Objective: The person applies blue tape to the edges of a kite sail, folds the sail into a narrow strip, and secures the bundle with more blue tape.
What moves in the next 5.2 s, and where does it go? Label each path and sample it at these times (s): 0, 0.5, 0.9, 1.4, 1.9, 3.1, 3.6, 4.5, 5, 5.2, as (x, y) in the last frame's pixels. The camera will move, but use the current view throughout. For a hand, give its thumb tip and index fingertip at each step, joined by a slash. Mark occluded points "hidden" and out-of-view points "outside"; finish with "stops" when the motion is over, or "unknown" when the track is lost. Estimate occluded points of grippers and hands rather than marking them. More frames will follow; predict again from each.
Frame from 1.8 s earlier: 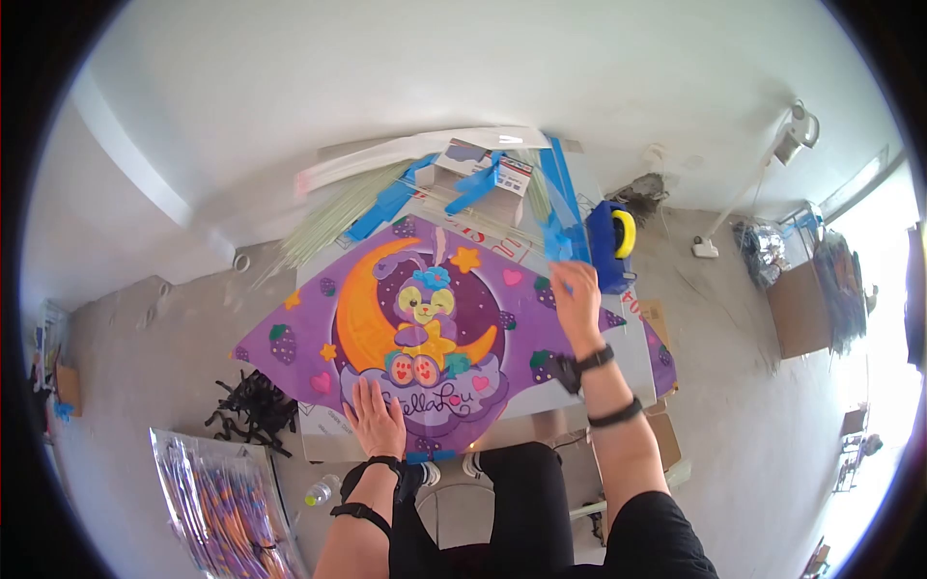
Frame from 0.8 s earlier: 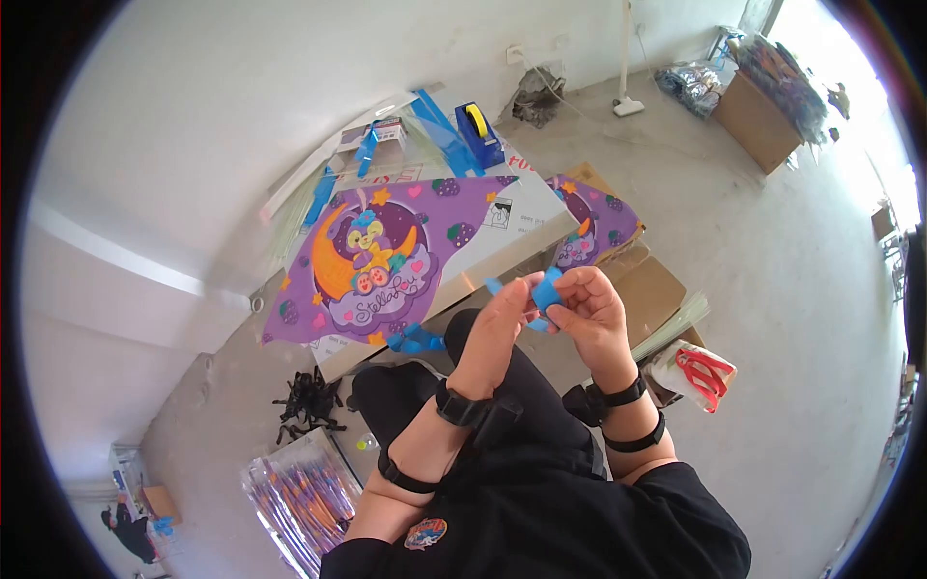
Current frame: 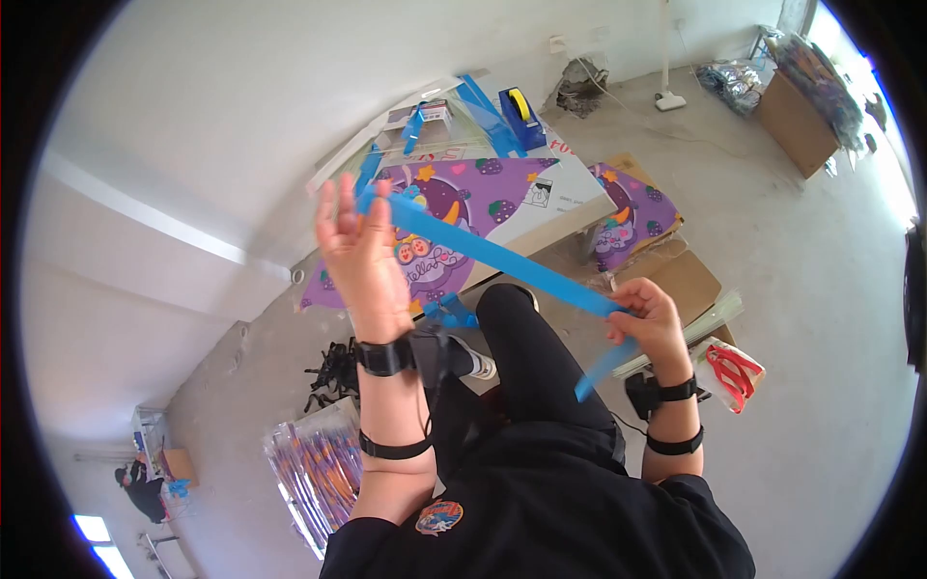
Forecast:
blue ribbon strip: (500, 258) (520, 252) (530, 247) (562, 268) (556, 205) (555, 182) stops
left hand: (389, 205)/(340, 180) (357, 217)/(313, 209) (463, 202)/(399, 173) (522, 204)/(505, 177) (556, 208)/(555, 205) (549, 192)/(548, 176) stops
right hand: (612, 317)/(616, 294) (659, 292)/(660, 286) (644, 320)/(645, 316) (623, 340)/(629, 332) (560, 226)/(560, 226) (554, 180)/(555, 189) (563, 157)/(571, 160) (531, 120)/(533, 122) (539, 140)/(545, 143) (545, 149)/(547, 152)

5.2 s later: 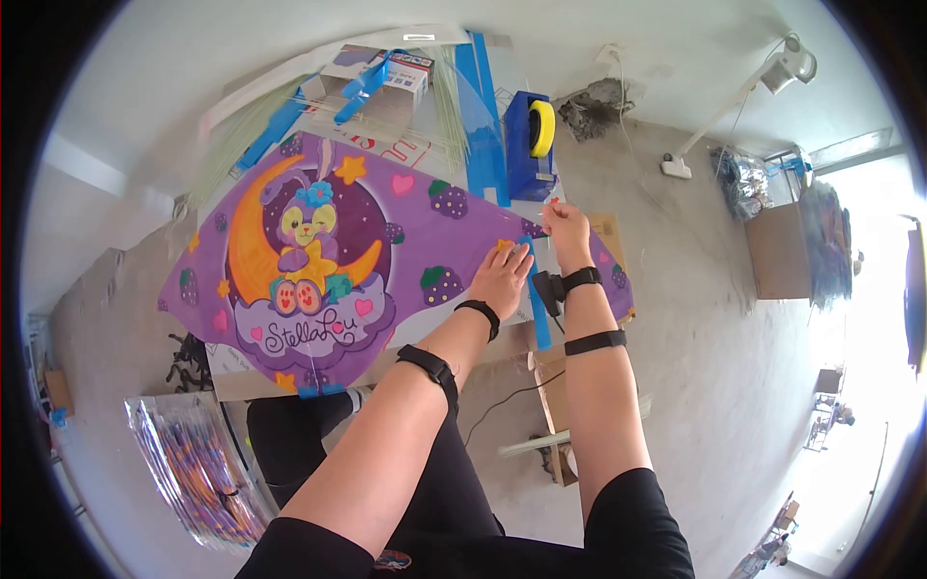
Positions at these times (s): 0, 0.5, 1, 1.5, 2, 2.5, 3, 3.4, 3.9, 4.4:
purple cartoon kite sail: (303, 261) (303, 261) (303, 261) (303, 261) (303, 261) (303, 261) (303, 261) (303, 261) (318, 269) (336, 263)
right hand: (542, 208)/(541, 212) (529, 232)/(529, 222) (529, 236)/(538, 227) (531, 235)/(544, 227) (530, 240)/(551, 232) (534, 249)/(554, 238) (536, 250)/(557, 241) (537, 241)/(555, 239) (400, 117)/(395, 109) (404, 93)/(400, 90)

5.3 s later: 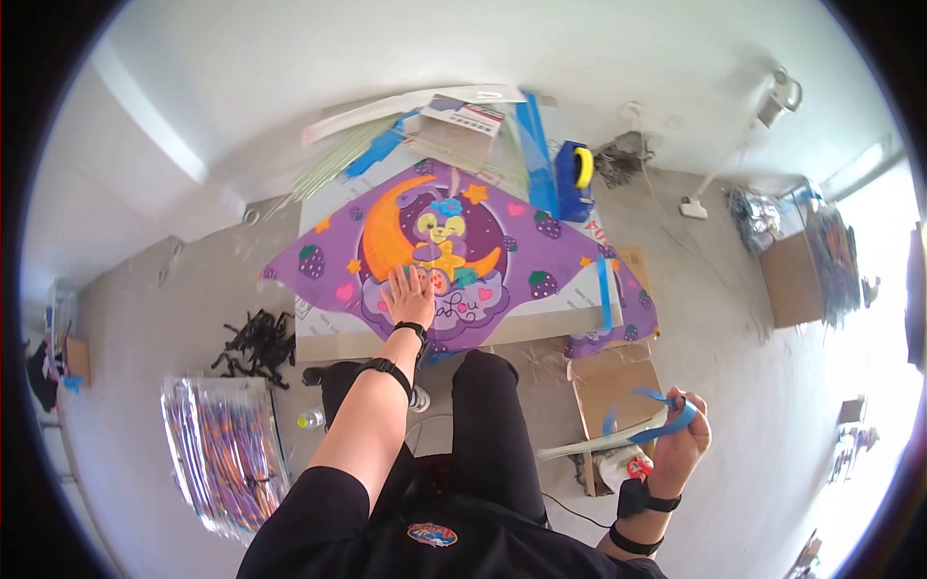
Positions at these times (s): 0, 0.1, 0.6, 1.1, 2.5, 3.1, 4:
purple cartoon kite sail: (439, 255) (443, 254) (449, 258) hidden (469, 252) stops
bunch of blue ribbons: (669, 415) (665, 421) (645, 434) (593, 438) (330, 436) (345, 445) (342, 452)
right hand: (679, 413)/(682, 402) (672, 420)/(677, 411) (651, 428)/(657, 420) (607, 421)/(609, 414) (360, 485)/(353, 461) (340, 458)/(349, 455) (335, 464)/(332, 442)

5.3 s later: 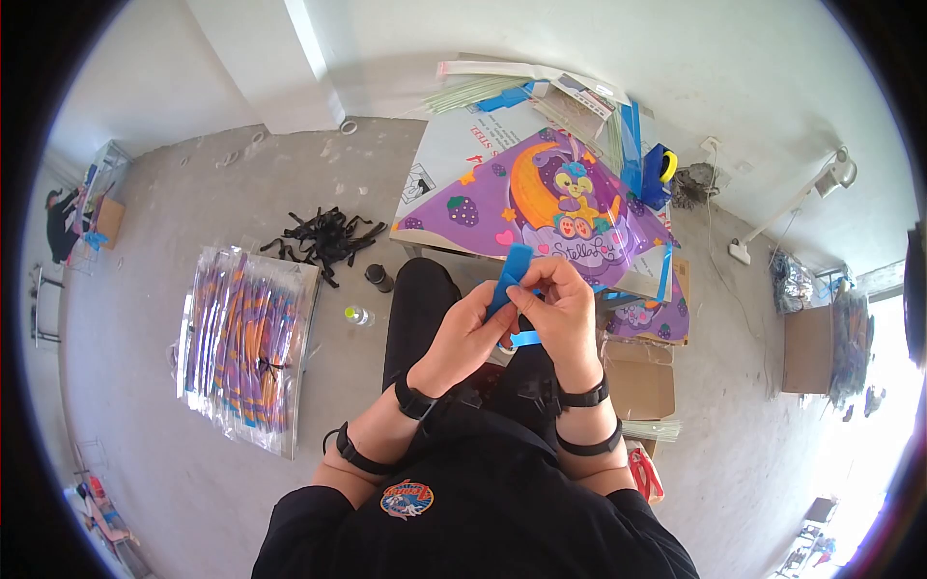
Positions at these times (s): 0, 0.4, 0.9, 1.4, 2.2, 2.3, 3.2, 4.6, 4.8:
bunch of blue ribbons: (510, 281) (498, 293) (428, 314) (412, 295) (417, 301) (417, 301) (426, 291) stops
blue ribbon strip: hidden hidden (489, 277) (429, 261) (420, 241) (420, 242) (416, 242) (412, 252) (412, 251)
left hand: (515, 306)/(516, 307) (494, 287)/(512, 290) (397, 276)/(411, 279) (402, 250)/(400, 259) (413, 256)/(410, 232) (412, 256)/(410, 231) (405, 253)/(411, 231) (393, 258)/(408, 235) (395, 256)/(409, 235)
right hand: (512, 291)/(524, 278) (513, 293)/(521, 285) (496, 274)/(498, 265) (428, 239)/(438, 238) (419, 233)/(429, 232) (419, 233)/(429, 233) (433, 253)/(418, 239) (673, 212)/(674, 213) (670, 192)/(669, 194)

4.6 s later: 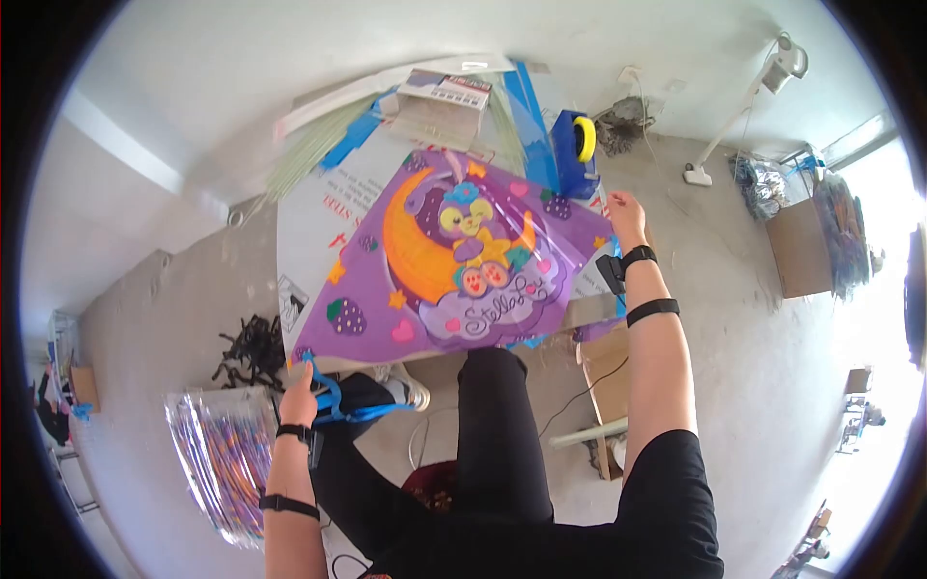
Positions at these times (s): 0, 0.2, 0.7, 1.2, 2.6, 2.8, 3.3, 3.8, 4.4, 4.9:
bunch of blue ribbons: (348, 410) (346, 409) (346, 408) (357, 409) (351, 425) (351, 424) (350, 423) (349, 424) (349, 420) (329, 437)
left hand: (303, 393)/(307, 360) (303, 394)/(307, 362) (304, 395)/(307, 362) (313, 392)/(308, 362) (318, 390)/(312, 359) (319, 390)/(312, 359) (321, 392)/(311, 359) (316, 386)/(313, 362) (315, 388)/(313, 360) (284, 395)/(266, 373)
right hand: (607, 197)/(608, 195) (594, 172)/(595, 174) (597, 170)/(594, 172) (595, 200)/(597, 205) (311, 349)/(316, 338) (312, 348)/(318, 337) (311, 350)/(319, 338) (316, 343)/(326, 336) (311, 354)/(324, 345) (314, 375)/(320, 376)

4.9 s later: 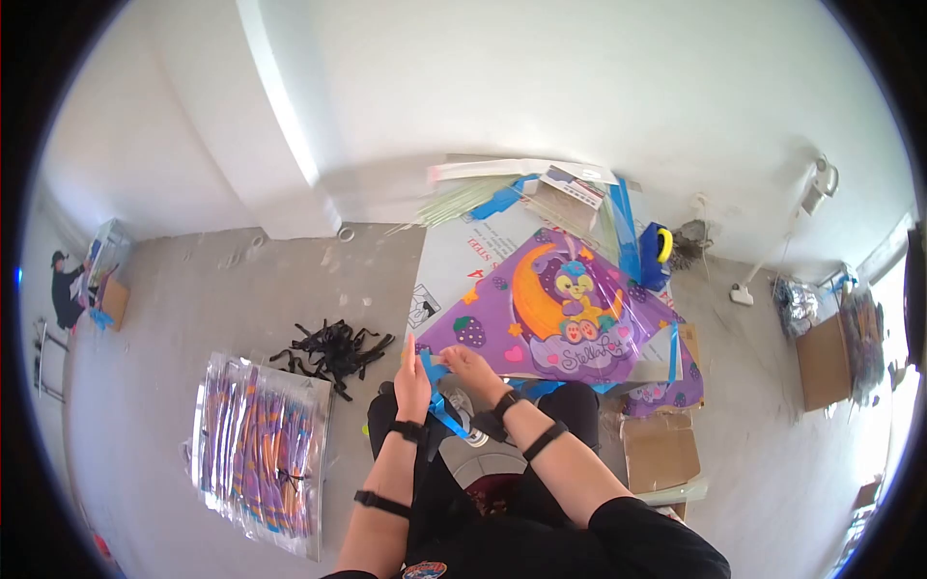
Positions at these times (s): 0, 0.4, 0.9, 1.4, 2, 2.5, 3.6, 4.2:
bunch of blue ribbons: (442, 405) (509, 436) (700, 453) (741, 437) (696, 451) (659, 433) (631, 269) (584, 185)
left hand: (418, 358)/(409, 336) (378, 314)/(377, 287) (578, 386)/(563, 354) (669, 468)/(676, 444) (625, 481)/(632, 457) (577, 406)/(595, 389) (492, 346)/(483, 327) (491, 345)/(484, 331)
right hand: (444, 354)/(442, 361) (523, 469)/(522, 464) (651, 469)/(650, 465) (742, 418)/(725, 421) (705, 432)/(690, 433) (677, 448)/(662, 434) (626, 284)/(627, 291) (592, 195)/(597, 197)

